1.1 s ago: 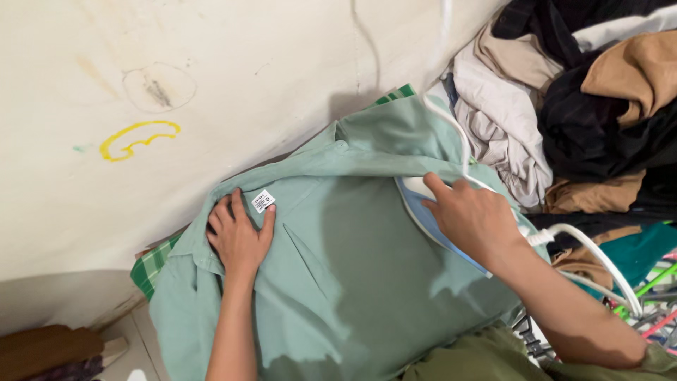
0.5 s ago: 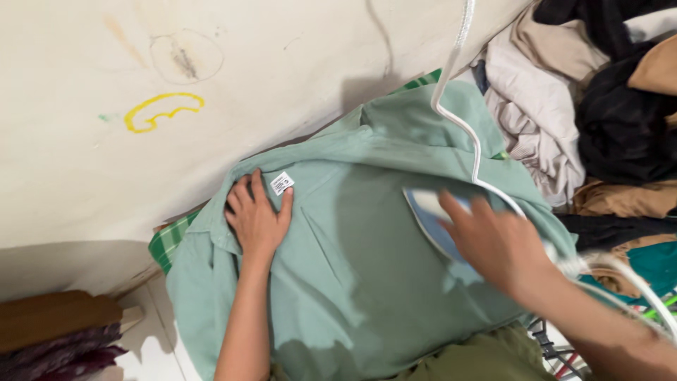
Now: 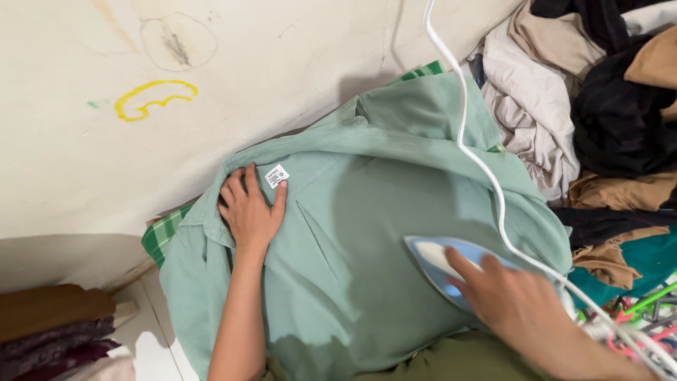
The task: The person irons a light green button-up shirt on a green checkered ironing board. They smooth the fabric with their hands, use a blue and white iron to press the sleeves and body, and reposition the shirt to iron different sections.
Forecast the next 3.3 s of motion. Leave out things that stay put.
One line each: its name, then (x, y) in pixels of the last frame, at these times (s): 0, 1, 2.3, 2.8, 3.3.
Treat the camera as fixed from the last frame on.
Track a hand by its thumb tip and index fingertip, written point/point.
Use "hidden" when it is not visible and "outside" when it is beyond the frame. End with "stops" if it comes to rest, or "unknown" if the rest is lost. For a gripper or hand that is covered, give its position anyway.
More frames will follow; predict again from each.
blue and white iron: (465, 275) (466, 231) (403, 180) (488, 248) (535, 66)
left hand: (284, 185)/(250, 165) (284, 184)/(252, 166) (320, 120)/(319, 99) (312, 188)/(298, 150) (383, 229)/(370, 190)
right hand: (453, 285)/(446, 245) (455, 225)/(454, 191) (380, 160)/(391, 142) (466, 239)/(463, 202) (531, 95)/(541, 77)

